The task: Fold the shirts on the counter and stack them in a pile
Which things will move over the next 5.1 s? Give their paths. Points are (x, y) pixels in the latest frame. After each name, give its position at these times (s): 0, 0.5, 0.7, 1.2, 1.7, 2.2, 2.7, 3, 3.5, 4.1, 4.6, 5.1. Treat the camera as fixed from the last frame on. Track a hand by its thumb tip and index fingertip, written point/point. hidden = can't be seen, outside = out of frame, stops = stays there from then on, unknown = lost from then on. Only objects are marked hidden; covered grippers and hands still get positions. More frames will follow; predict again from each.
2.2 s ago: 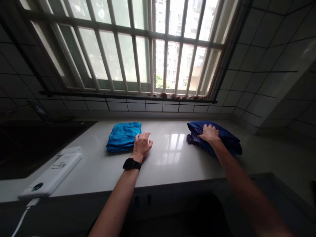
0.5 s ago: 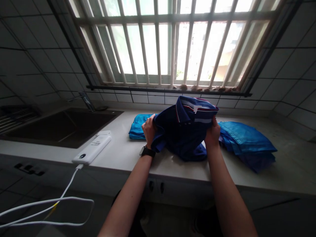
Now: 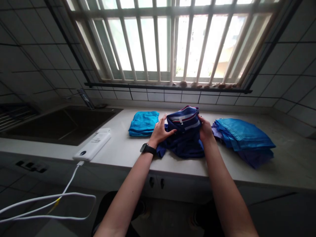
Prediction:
left hand: (175, 130)/(169, 115) (175, 131)/(173, 126) (176, 132)/(173, 125) (164, 121)/(163, 126) (171, 127)/(168, 132) (177, 135)/(168, 133) (172, 129)/(168, 131) (174, 131)/(169, 130) (171, 127)/(170, 129) (168, 120)/(162, 118) (178, 139)/(177, 130) (176, 131)/(176, 122)

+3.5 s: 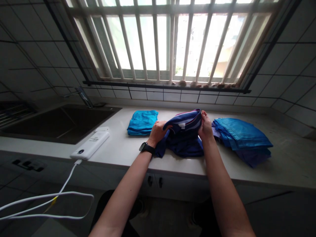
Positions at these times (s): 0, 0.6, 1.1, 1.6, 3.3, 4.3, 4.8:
navy blue polo shirt: (184, 138) (181, 135) (181, 137) (181, 136) (182, 143) (174, 155) (174, 155)
left hand: (170, 126)/(169, 128) (166, 119)/(161, 117) (177, 138)/(175, 129) (174, 130)/(174, 121) (164, 87)/(155, 86) (161, 133)/(157, 132) (162, 134)/(158, 132)
right hand: (201, 111)/(200, 112) (190, 115)/(191, 119) (189, 123)/(191, 123) (190, 119)/(193, 121) (212, 73)/(205, 77) (178, 134)/(179, 128) (175, 140)/(178, 134)

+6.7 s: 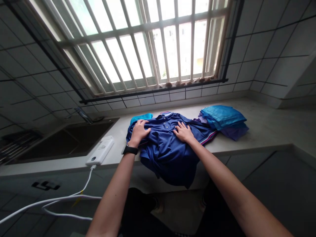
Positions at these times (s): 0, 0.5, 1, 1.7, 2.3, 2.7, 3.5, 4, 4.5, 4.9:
left hand: (149, 128)/(147, 122) (163, 137)/(166, 135) (164, 135)/(164, 132) (125, 138)/(127, 139) (160, 131)/(161, 127) (160, 137)/(159, 134) (163, 136)/(163, 129) stops
right hand: (173, 130)/(174, 128) (180, 126)/(186, 129) (172, 125)/(174, 120) (169, 132)/(171, 128) (169, 132)/(171, 127) (168, 132)/(171, 127) (170, 122)/(170, 121) (218, 135)/(221, 139) (209, 129)/(208, 130) (190, 120)/(187, 119)

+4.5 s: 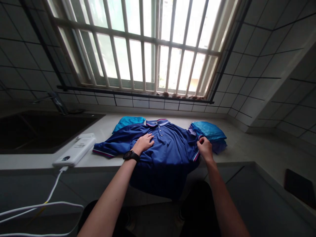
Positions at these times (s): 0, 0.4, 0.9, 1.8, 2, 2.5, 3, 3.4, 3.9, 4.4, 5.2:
navy blue polo shirt: (160, 155) (160, 156) (158, 157) (159, 156) (160, 156) (153, 160) (155, 153) (156, 152) (156, 154) (159, 154) (161, 154)
left hand: (153, 141)/(154, 137) (153, 141)/(154, 137) (153, 141)/(154, 137) (132, 166)/(127, 173) (135, 166)/(132, 172) (114, 172)/(115, 171) (125, 136)/(127, 137) (110, 141)/(104, 138) (106, 145)/(105, 143) (140, 125)/(139, 128) (136, 133)/(132, 134)
right hand: (198, 141)/(197, 142) (184, 130)/(180, 129) (175, 136)/(178, 135) (170, 136)/(173, 131) (170, 135)/(172, 131) (170, 136)/(172, 131) (170, 135)/(171, 131) (171, 134)/(172, 130) stops

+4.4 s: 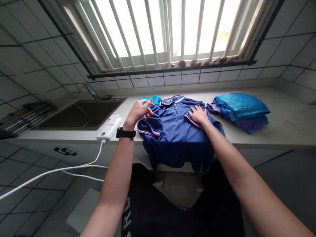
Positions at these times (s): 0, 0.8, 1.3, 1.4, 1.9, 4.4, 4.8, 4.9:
left hand: (153, 102)/(153, 107) (152, 112)/(149, 113) (153, 92)/(153, 94) (154, 88)/(154, 88) (156, 90)/(152, 88) unknown

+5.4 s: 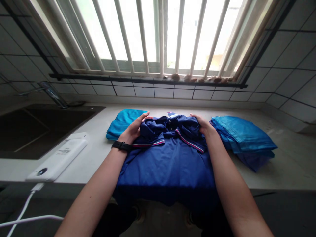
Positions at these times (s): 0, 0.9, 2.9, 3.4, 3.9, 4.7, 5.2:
navy blue polo shirt: (168, 158) (170, 156) (174, 157) (177, 151) (176, 148) (175, 154) (174, 153)
left hand: (151, 112)/(153, 119) (163, 128)/(161, 121) (163, 139)/(165, 139) (162, 128)/(163, 129) (154, 119)/(161, 117) (161, 146)/(161, 139) (153, 145)/(152, 144)
right hand: (188, 115)/(190, 118) (190, 113)/(190, 114) (192, 138)/(187, 135) (192, 129)/(188, 125) (193, 124)/(188, 120) (190, 140)/(191, 131) (193, 140)/(196, 132)

